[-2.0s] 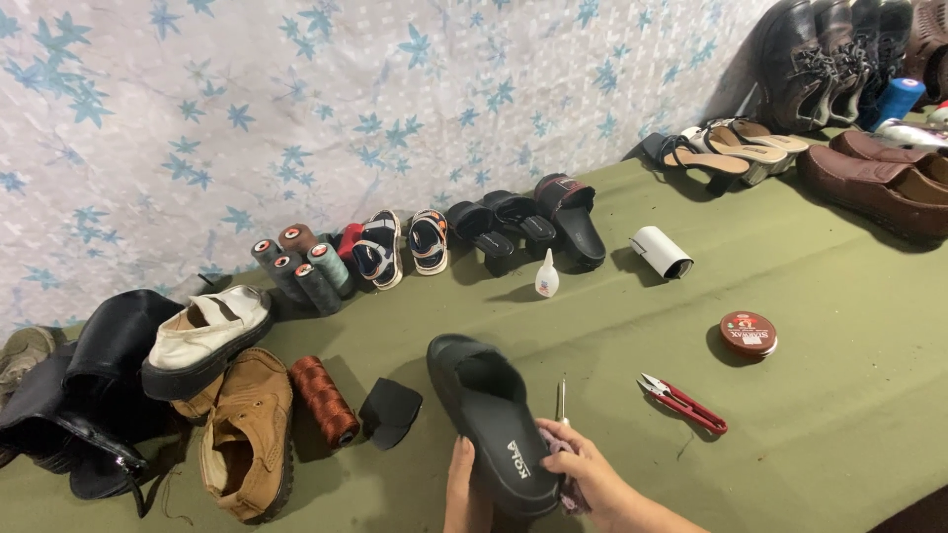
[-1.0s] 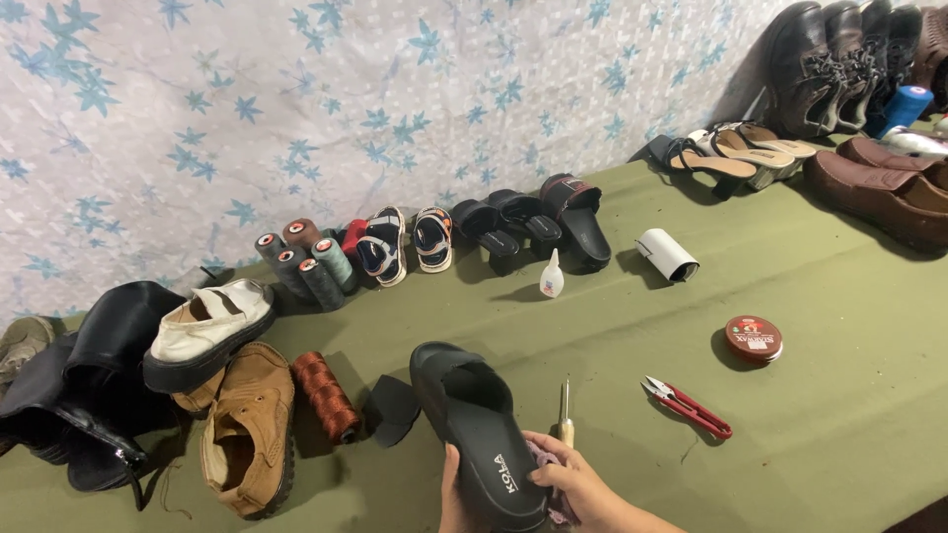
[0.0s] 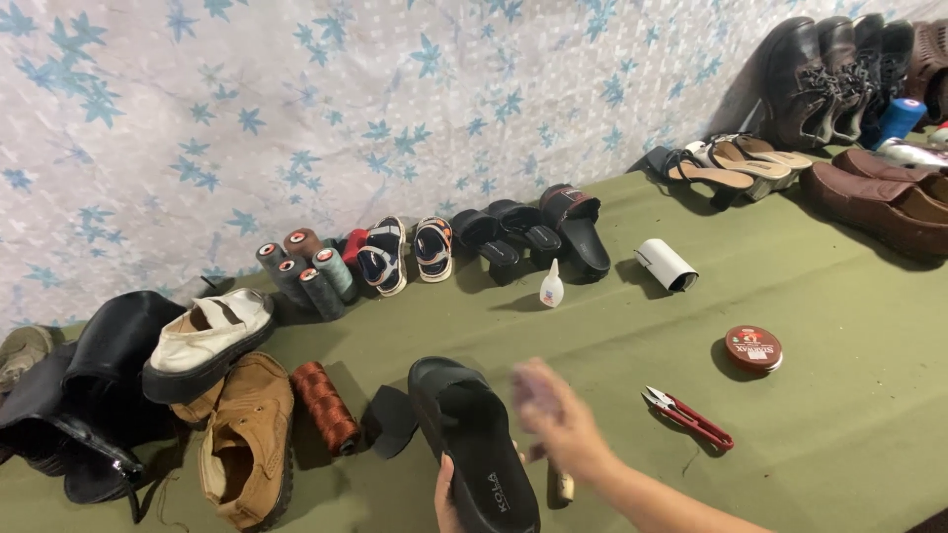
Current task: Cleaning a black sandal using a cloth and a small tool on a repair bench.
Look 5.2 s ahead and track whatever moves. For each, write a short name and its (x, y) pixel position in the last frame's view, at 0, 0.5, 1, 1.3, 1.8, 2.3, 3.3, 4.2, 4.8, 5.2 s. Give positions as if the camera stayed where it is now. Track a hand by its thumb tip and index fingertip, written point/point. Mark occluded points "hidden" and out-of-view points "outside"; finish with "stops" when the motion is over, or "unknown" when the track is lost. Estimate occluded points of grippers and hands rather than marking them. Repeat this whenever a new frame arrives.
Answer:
light purple cloth: (536, 395) (455, 415) (462, 427) (458, 433) (460, 430) (497, 474) (466, 433) outside (475, 457) (497, 518)
left hand: (446, 452)/(473, 424) (436, 452)/(457, 423) (438, 454)/(469, 426) (440, 458)/(470, 435) (441, 450)/(470, 426) (453, 455)/(493, 441) (449, 452)/(478, 426) (453, 459)/(499, 453) (454, 456)/(476, 434) (486, 478)/(517, 503)
right hand: (524, 419)/(520, 378) (474, 437)/(451, 422) (481, 454)/(449, 441) (472, 460)/(445, 440) (462, 423)/(470, 438) (502, 478)/(482, 478) (482, 454)/(461, 434) outside (488, 475)/(470, 451) (497, 531)/(502, 525)

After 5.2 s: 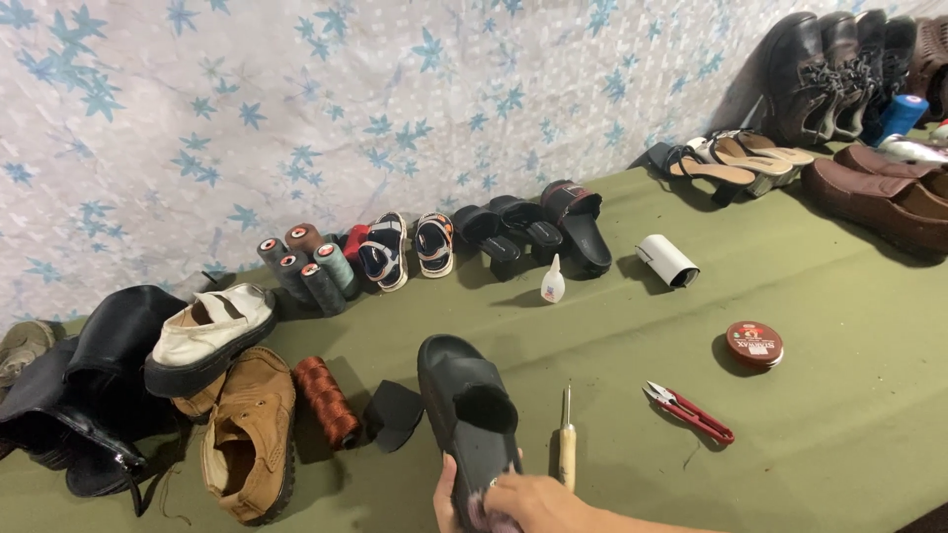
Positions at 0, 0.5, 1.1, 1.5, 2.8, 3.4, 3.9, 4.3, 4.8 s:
black KOLA slide sandal: (471, 429) (475, 433) (477, 424) (473, 423) (477, 439) (476, 442) (475, 430) (480, 426) (469, 407)
light purple cloth: (493, 511) (468, 450) (510, 521) (484, 498) (496, 457) (482, 455) (470, 420) (504, 497) (558, 531)
left hand: (483, 472)/(514, 496) (450, 451)/(468, 433) (452, 452)/(496, 455) (466, 450)/(501, 474) (457, 450)/(502, 436) (459, 452)/(492, 436) (458, 442)/(486, 424) (460, 451)/(502, 452) (487, 455)/(445, 414)
right hand: (493, 524)/(498, 518) (479, 466)/(466, 453) (512, 527)/(502, 528) (490, 512)/(467, 497) (511, 483)/(490, 475) (489, 486)/(479, 476) (474, 416)/(469, 408) (527, 521)/(511, 522) outside/(545, 529)

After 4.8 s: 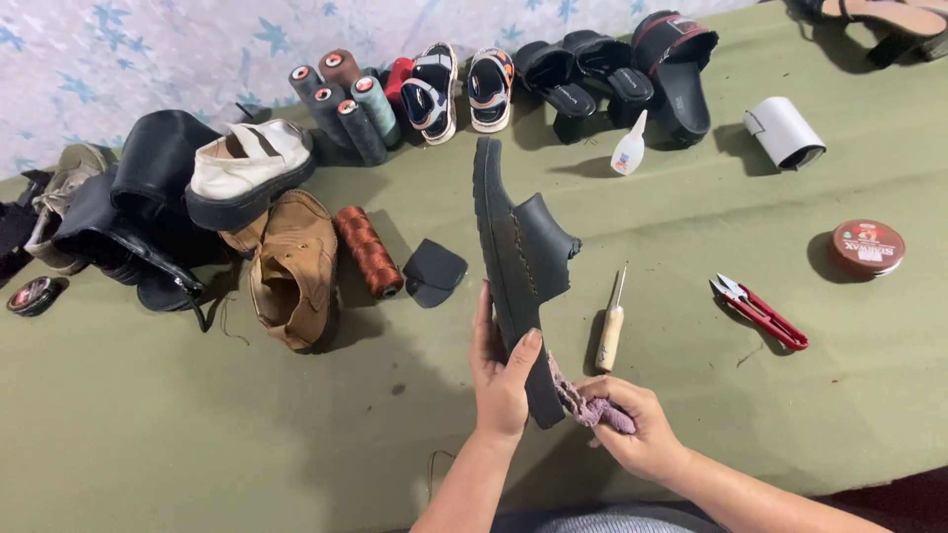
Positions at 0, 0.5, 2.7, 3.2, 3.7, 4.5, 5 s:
black KOLA slide sandal: (518, 281) (520, 281) (466, 344) (517, 311) (514, 281) (500, 281) (508, 277)
light purple cloth: (592, 409) (593, 409) (612, 355) (632, 340) (565, 376) (563, 314) (544, 345)
left hand: (533, 332)/(490, 286) (536, 334)/(492, 287) (450, 412)/(474, 407) (520, 391)/(522, 365) (518, 314)/(505, 314) (524, 324)/(508, 302) (524, 325)/(501, 305)
right hand: (602, 422)/(580, 406) (595, 419)/(577, 407) (587, 334)/(576, 307) (606, 314)/(595, 295) (558, 348)/(545, 350) (565, 316)/(551, 288) (545, 371)/(536, 349)

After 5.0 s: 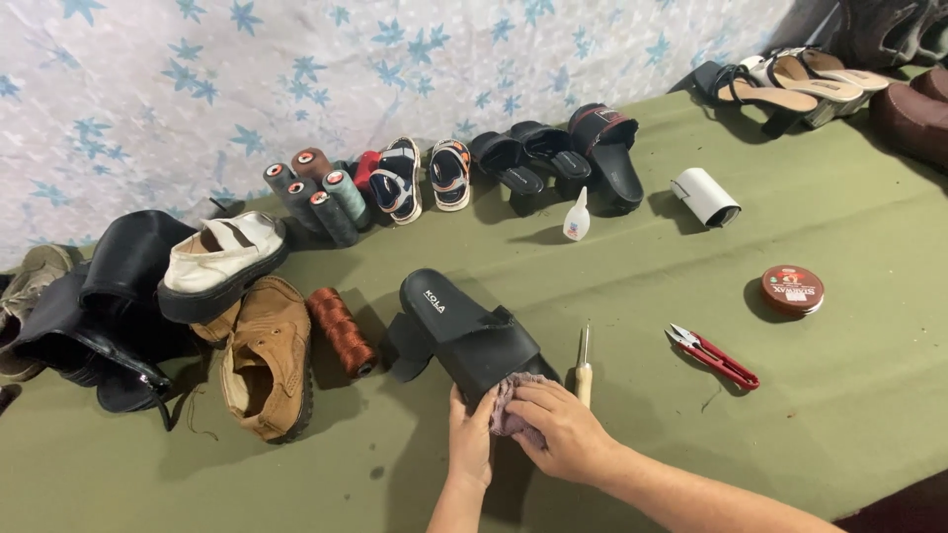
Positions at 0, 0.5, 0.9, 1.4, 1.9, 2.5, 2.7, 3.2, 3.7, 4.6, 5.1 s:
black KOLA slide sandal: (474, 341) (473, 340) (465, 336) stops
light purple cloth: (514, 404) (508, 401) (496, 392) (497, 389) (498, 397) (494, 392) hidden hidden hidden hidden hidden
right hand: (517, 430)/(506, 409) (515, 418)/(501, 405) (503, 388)/(505, 396) (503, 392)/(512, 401) (506, 413)/(506, 397) (494, 399)/(504, 392) (496, 408)/(499, 390) (502, 400)/(500, 390) (503, 396)/(497, 393) (493, 399)/(489, 391) (494, 399)/(487, 389)

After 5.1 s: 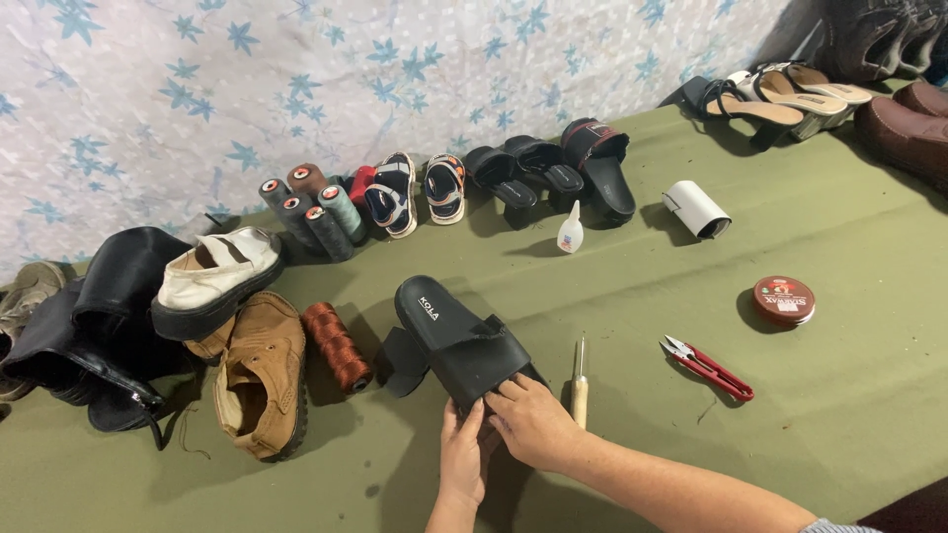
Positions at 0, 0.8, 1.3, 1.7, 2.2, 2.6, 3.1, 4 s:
right hand: (494, 415)/(487, 405) (493, 414)/(487, 406) (494, 417)/(488, 407) (494, 416)/(488, 407) (494, 416)/(486, 404) (494, 414)/(493, 416) (494, 413)/(491, 413) (487, 417)/(498, 430)

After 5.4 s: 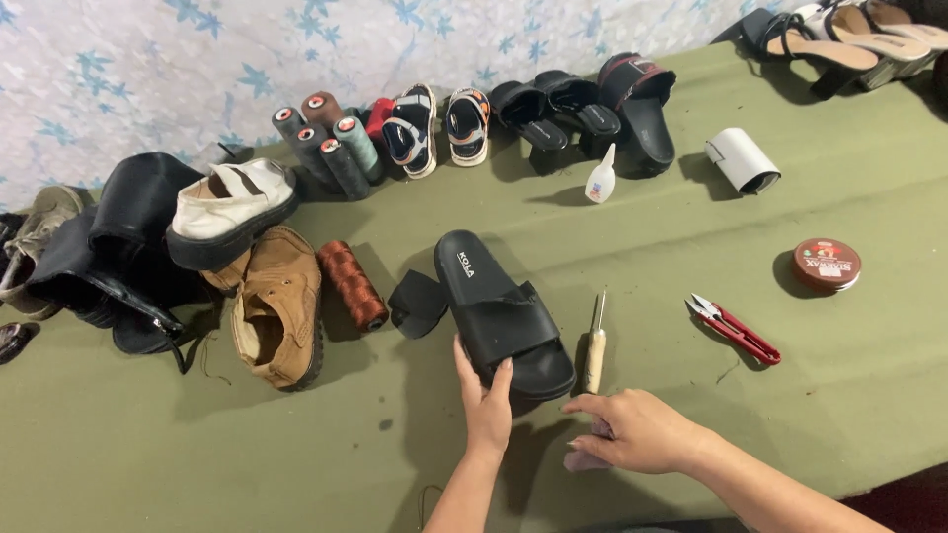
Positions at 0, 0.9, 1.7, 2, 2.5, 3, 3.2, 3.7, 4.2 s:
light purple cloth: (590, 449) (595, 434) (512, 293) (509, 305) (547, 312) (489, 315) (498, 324) (505, 336) (529, 361)
left hand: (503, 358)/(458, 334) (518, 385)/(489, 354) (500, 370)/(469, 320) (500, 367)/(473, 312) (496, 366)/(476, 310) (497, 362)/(483, 311) (497, 364)/(489, 316) (508, 363)/(480, 315) (494, 357)/(479, 310)
right hand: (577, 442)/(564, 413) (578, 422)/(583, 400) (495, 329)/(500, 267) (505, 325)/(503, 281) (574, 346)/(551, 322) (496, 343)/(482, 310) (536, 353)/(496, 326) (541, 380)/(503, 352) (541, 391)/(534, 377)

